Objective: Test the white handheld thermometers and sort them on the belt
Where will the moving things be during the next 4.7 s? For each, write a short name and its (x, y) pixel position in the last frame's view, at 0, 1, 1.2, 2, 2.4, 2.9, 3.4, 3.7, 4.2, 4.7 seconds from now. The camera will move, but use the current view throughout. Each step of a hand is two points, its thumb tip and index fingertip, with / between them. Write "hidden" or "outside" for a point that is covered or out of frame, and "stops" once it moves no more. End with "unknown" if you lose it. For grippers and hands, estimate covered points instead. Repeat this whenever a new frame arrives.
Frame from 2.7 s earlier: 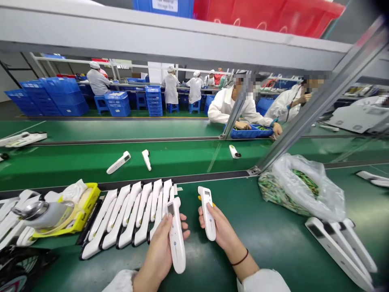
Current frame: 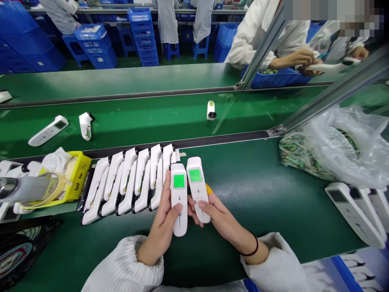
white handheld thermometer: (179, 200) (170, 198) (171, 199) (175, 199) (177, 199) (179, 202) (182, 203) (182, 203) (181, 201) (179, 201)
white handheld thermometer: (198, 190) (187, 198) (188, 199) (192, 197) (196, 195) (199, 198) (201, 196) (205, 197) (198, 196) (196, 194)
yellow pry tool: (208, 189) (197, 208) hidden hidden hidden hidden hidden hidden hidden hidden
left hand: (180, 198)/(166, 172) (182, 201)/(157, 174) (184, 201)/(158, 174) (184, 203)/(163, 174) (178, 199)/(165, 173) (179, 203)/(165, 175) (182, 204)/(169, 175) (182, 204)/(170, 173) (181, 204)/(167, 175) (178, 202)/(164, 174)
right hand: (198, 199)/(192, 198) (183, 214)/(185, 223) (180, 218)/(176, 221) (179, 226)/(171, 212) (182, 224)/(174, 207) (184, 228)/(174, 206) (185, 226)/(176, 203) (185, 228)/(176, 198) (183, 225)/(175, 207) (183, 220)/(183, 205)

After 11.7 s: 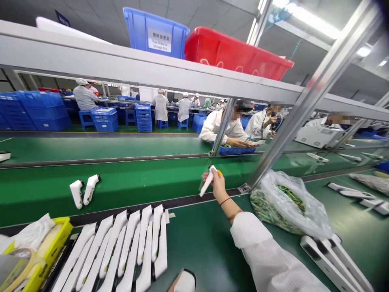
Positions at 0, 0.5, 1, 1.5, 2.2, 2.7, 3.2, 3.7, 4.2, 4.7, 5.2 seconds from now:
white handheld thermometer: hidden outside outside outside (156, 285) (157, 286) (161, 287) (160, 289) outside (148, 281) (147, 284)
white handheld thermometer: (208, 181) (205, 244) (201, 255) (204, 253) (179, 272) (179, 274) (181, 272) (181, 272) (189, 264) (177, 264) (164, 281)
yellow pry tool: (219, 174) (196, 223) (205, 237) (192, 235) (190, 262) (190, 264) (192, 261) (192, 260) (191, 254) (187, 263) outside
right hand: (211, 167)/(208, 172) (203, 226)/(198, 229) (194, 239)/(194, 246) (200, 239)/(195, 244) (179, 279)/(172, 267) (181, 279)/(175, 282) (179, 279)/(177, 284) (178, 279)/(174, 268) (190, 251)/(185, 264) (177, 273)/(171, 279) outside

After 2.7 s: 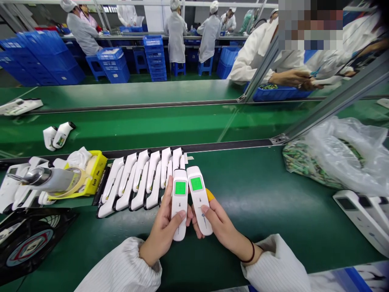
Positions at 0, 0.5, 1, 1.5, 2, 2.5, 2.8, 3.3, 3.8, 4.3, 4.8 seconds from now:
white handheld thermometer: (179, 204) (181, 210) (180, 214) (177, 217) (167, 207) (152, 215) (154, 216) (155, 220) (164, 219) (171, 211) hidden
white handheld thermometer: (199, 200) (202, 200) (201, 200) (210, 195) (198, 194) (181, 206) (179, 209) (183, 208) (188, 209) (193, 204) (190, 206)
yellow pry tool: (209, 195) (212, 193) (211, 193) (210, 188) (206, 194) (199, 211) (197, 212) hidden hidden hidden hidden
left hand: (182, 207)/(169, 179) (183, 210)/(173, 181) (182, 208)/(172, 179) (182, 200)/(177, 178) (180, 202)/(160, 175) (183, 206)/(158, 177) (181, 204)/(159, 177) (186, 206)/(163, 178) (186, 207)/(164, 179) (177, 202)/(166, 178) (177, 204)/(167, 179)
right hand: (201, 203)/(194, 204) (199, 203)/(197, 206) (198, 203)/(194, 196) (210, 186)/(204, 194) (197, 199)/(191, 202) (185, 217)/(188, 227) (183, 220)/(181, 225) (176, 229)/(180, 233) (176, 231)/(173, 226) (181, 227)/(177, 222) (181, 230)/(174, 215)

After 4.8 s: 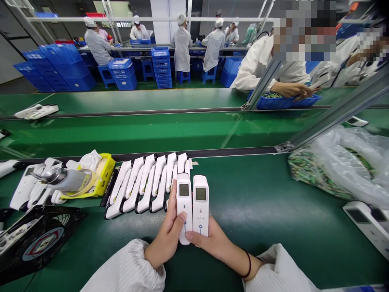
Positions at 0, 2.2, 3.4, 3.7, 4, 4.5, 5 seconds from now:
white handheld thermometer: (185, 208) (152, 146) stops
white handheld thermometer: (201, 206) (166, 136) stops
yellow pry tool: hidden (192, 154) (189, 167) (189, 166) (191, 166) (193, 164) hidden
bunch of white thermometers: (170, 174) (170, 174) (186, 182) (186, 184) (182, 185) (182, 186) (192, 203)
left hand: (182, 208)/(174, 183) (157, 231)/(165, 213) (189, 226)/(197, 220) (193, 240)/(206, 235) (193, 243)/(207, 242) (192, 244)/(206, 244) (193, 241)/(207, 238)
right hand: (186, 234)/(179, 219) (187, 160)/(188, 150) (177, 190)/(187, 172) (180, 195)/(189, 174) (177, 188)/(189, 172) (183, 187)/(190, 172) (186, 177)/(189, 175)

